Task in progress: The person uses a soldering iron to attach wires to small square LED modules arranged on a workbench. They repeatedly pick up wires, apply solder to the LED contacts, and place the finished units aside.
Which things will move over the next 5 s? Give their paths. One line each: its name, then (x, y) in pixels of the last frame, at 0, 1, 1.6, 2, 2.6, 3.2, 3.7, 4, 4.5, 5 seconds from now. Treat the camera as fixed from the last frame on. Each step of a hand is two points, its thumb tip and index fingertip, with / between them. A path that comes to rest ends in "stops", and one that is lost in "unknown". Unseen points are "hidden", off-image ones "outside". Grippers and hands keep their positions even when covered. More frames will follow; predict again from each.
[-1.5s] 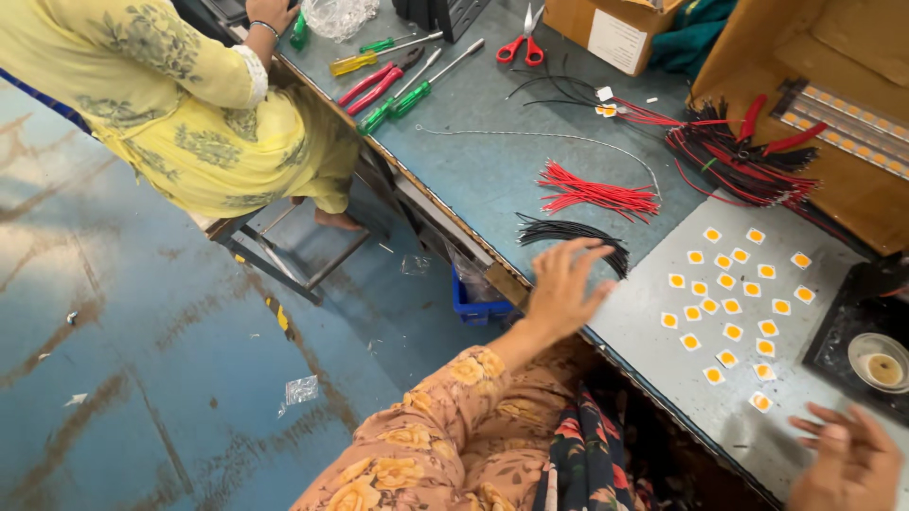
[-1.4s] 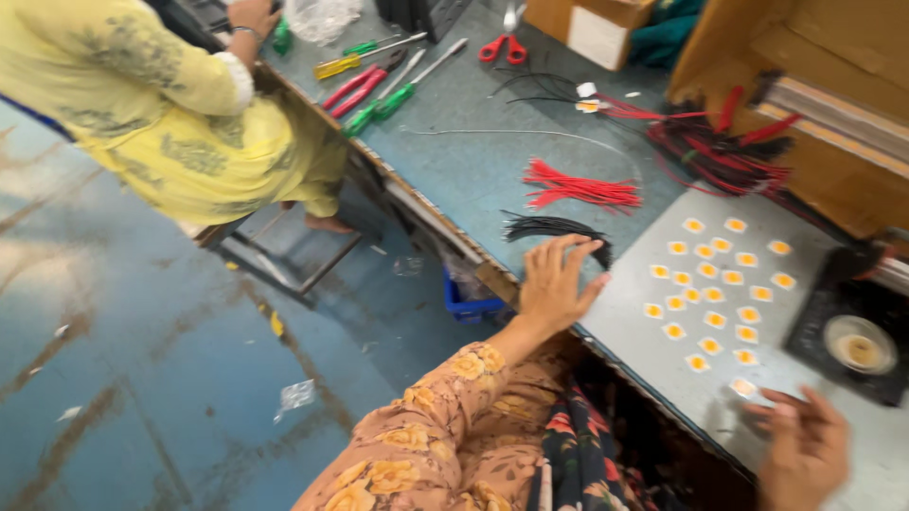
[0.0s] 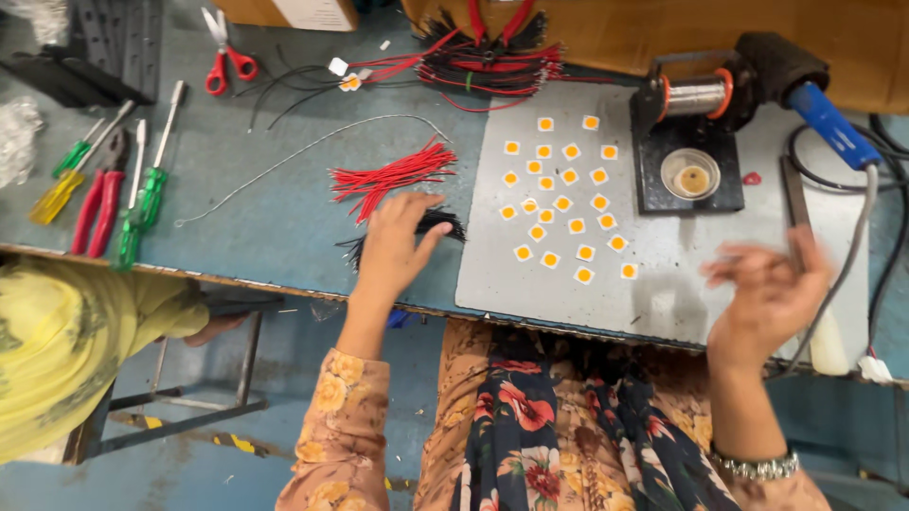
silver solder wire strand: (318, 142) (294, 160) (367, 57) (450, 178) (544, 314) (545, 321) (665, 305) (649, 294) (650, 275) (519, 259)
left hand: (449, 232)/(441, 202) (387, 128)/(381, 111) (368, 71)/(364, 66) (552, 324)/(552, 319) (533, 303)/(536, 307) (544, 297)/(548, 295) (666, 302)/(671, 303) (637, 303)/(644, 303) (584, 320)/(596, 302) (500, 258)/(501, 252)
right hand: (742, 245)/(776, 227) (703, 275)/(685, 292) (687, 296)/(672, 304) (620, 329)/(611, 315) (673, 315)/(658, 313) (684, 326)/(663, 312) (731, 286)/(714, 282) (734, 283)/(719, 284) (718, 254)/(711, 255) (658, 261)/(653, 268)

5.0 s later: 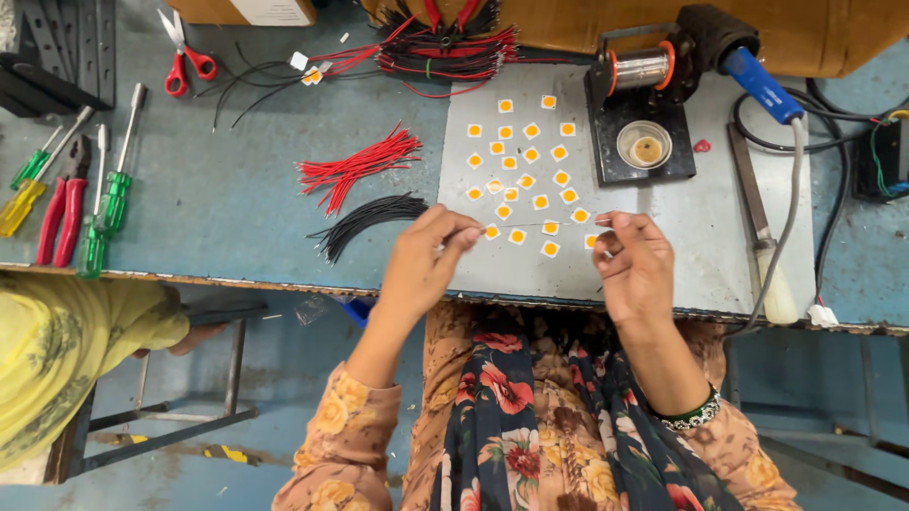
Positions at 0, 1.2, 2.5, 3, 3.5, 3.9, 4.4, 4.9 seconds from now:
silver solder wire strand: (500, 227) (424, 269) (468, 270) (502, 255) (507, 244) (508, 244) (494, 242) (499, 243)
blue-handled soldering iron: (758, 82) (758, 82) (870, 212) (766, 286) (724, 251) (727, 247) (758, 257) (783, 263)
left hand: (476, 229)/(477, 223) (464, 215)/(466, 212) (507, 224)/(503, 218) (544, 211)/(542, 208) (547, 201)/(545, 197) (549, 201)/(548, 196) (538, 204)/(532, 195) (542, 205)/(540, 202)
right hand: (638, 214)/(634, 221) (710, 168)/(761, 141) (906, 313)/(895, 304) (771, 298)/(782, 290) (718, 265)/(736, 246) (714, 271)/(729, 254) (756, 262)/(765, 247) (769, 275)/(779, 260)

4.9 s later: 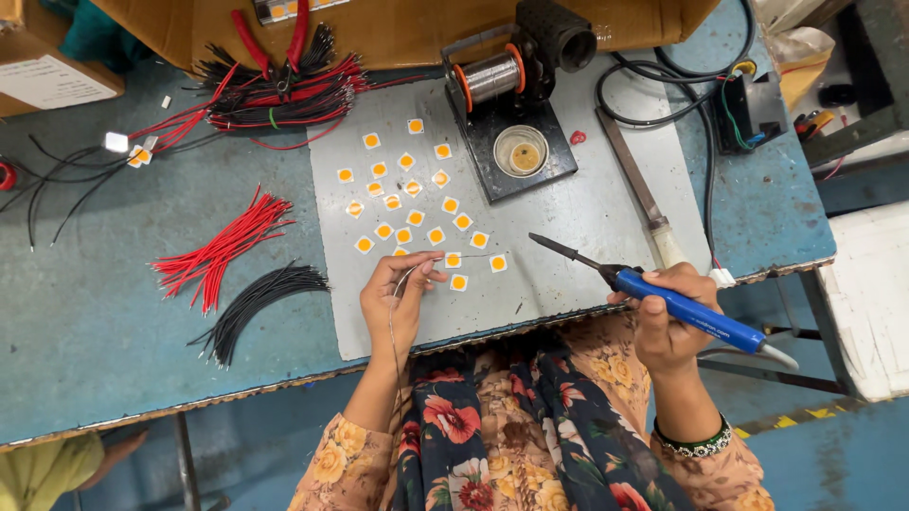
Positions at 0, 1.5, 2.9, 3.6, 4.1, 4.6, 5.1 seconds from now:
silver solder wire strand: (392, 315) (400, 320) (396, 328) (479, 309) (539, 295) (543, 307) (541, 309)
blue-handled soldering iron: (656, 295) (683, 305) (615, 87) (632, 51) stops
bunch of LED modules with red and black leads: (135, 152) (135, 152) (135, 152) (135, 152) (166, 140) (134, 113) outside
left hand: (427, 264)/(426, 260) (433, 271)/(433, 265) (431, 280)/(431, 275) (258, 173)/(228, 138) (112, 169)/(95, 154) (62, 153)/(53, 146) outside
right hand: (649, 304)/(658, 282) (671, 323)/(680, 305) (587, 128)/(651, 71) (500, 318)/(483, 317) (520, 323)/(504, 317) (527, 323)/(510, 317) (526, 344)/(504, 340)

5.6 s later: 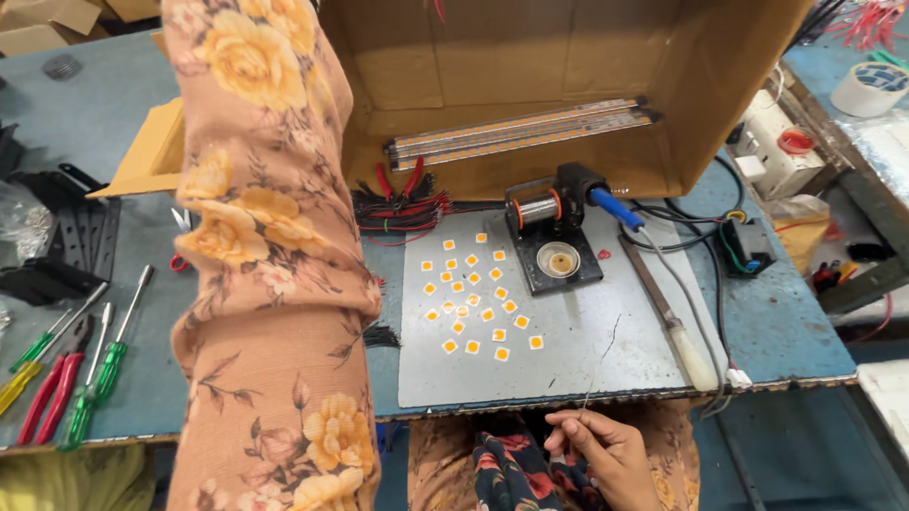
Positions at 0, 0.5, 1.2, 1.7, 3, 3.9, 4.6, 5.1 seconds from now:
silver solder wire strand: (588, 395) (591, 382) (547, 385) (511, 386) hidden (414, 355) (400, 327) (397, 343)
left hand: (349, 51)/(341, 52) (396, 44)/(383, 41) (465, 141)/(447, 135) (447, 349)/(454, 350) (209, 249)/(214, 246) (386, 369)/(392, 363) (398, 367)/(371, 348) (395, 374)/(365, 364)
right hand: (571, 423)/(552, 419) (581, 401)/(563, 398) (572, 390)/(554, 389) (499, 414)/(484, 416) (432, 459)/(419, 436) (458, 327)/(453, 327) (499, 347)/(495, 345) (503, 381)/(502, 382)

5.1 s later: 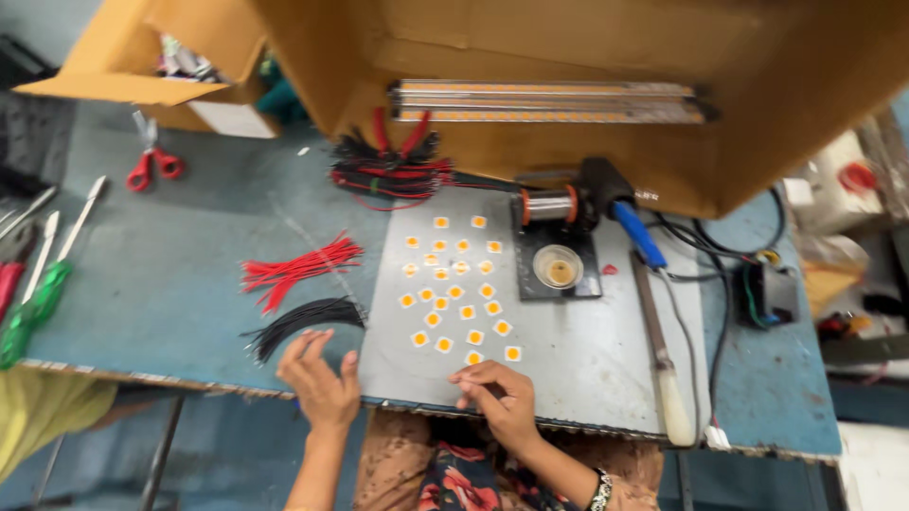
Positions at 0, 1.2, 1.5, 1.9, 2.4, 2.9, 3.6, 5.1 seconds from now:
silver solder wire strand: (362, 319) (349, 326) (339, 303) (341, 310) (345, 315) (353, 308) stops
blue-handled soldering iron: (636, 233) (636, 233) (636, 233) (620, 216) (696, 374) (611, 407) (603, 402) (600, 402)
left hand: (353, 352)/(323, 332) (391, 338)/(404, 336) (370, 327)/(382, 328) (384, 336)/(386, 332) (415, 337)/(402, 332) (440, 322)/(430, 318) stops
right hand: (467, 387)/(465, 388) (480, 350)/(483, 351) (577, 296)/(591, 290) (603, 215)/(625, 208) (695, 371)/(704, 351) (597, 424)/(622, 410) (582, 404)/(603, 384) (578, 401)/(601, 381)

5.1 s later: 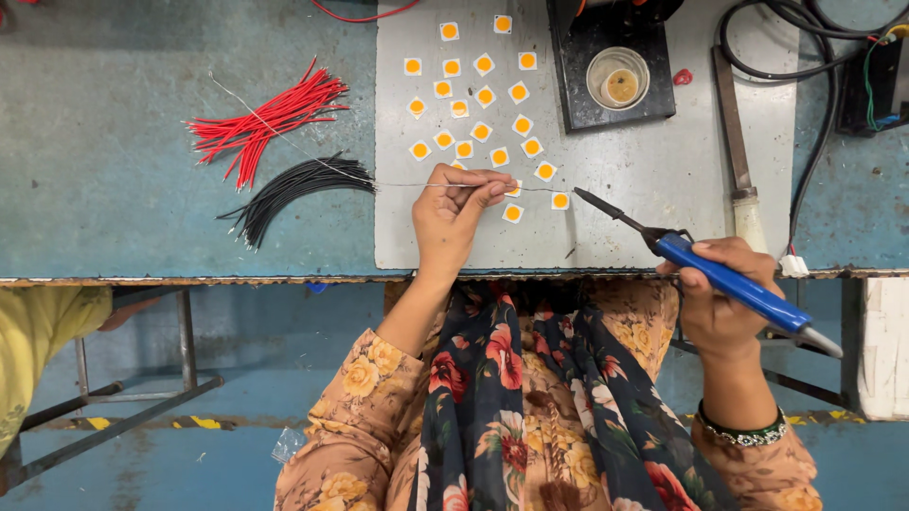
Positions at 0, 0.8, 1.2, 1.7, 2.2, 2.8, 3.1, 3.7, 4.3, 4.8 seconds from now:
silver solder wire strand: (372, 183) (363, 188) (362, 189) (368, 178) (363, 158) (360, 161) (353, 164) (348, 166) (335, 176) (330, 181)
blue-handled soldering iron: (700, 265) (673, 274) (662, 274) (711, 252) (673, 227) (673, 230) (673, 228) (641, 228) (651, 228) (638, 228)
left hand: (493, 185)/(479, 182) (478, 190)/(468, 189) (479, 192)/(469, 191) (478, 172)/(465, 169) (491, 150)/(481, 150) (483, 148)/(472, 147) (470, 154)/(458, 153) (471, 156)/(460, 157) (450, 163)/(437, 163) (450, 166)/(439, 167)
right hand: (685, 275)/(711, 245) (656, 284)/(677, 257) (639, 283)/(660, 259) (705, 258)/(725, 228) (655, 233)/(677, 216) (658, 237)/(682, 211) (654, 237)/(678, 213) (625, 230)/(647, 210) (638, 230)/(660, 210) (620, 231)/(642, 208)

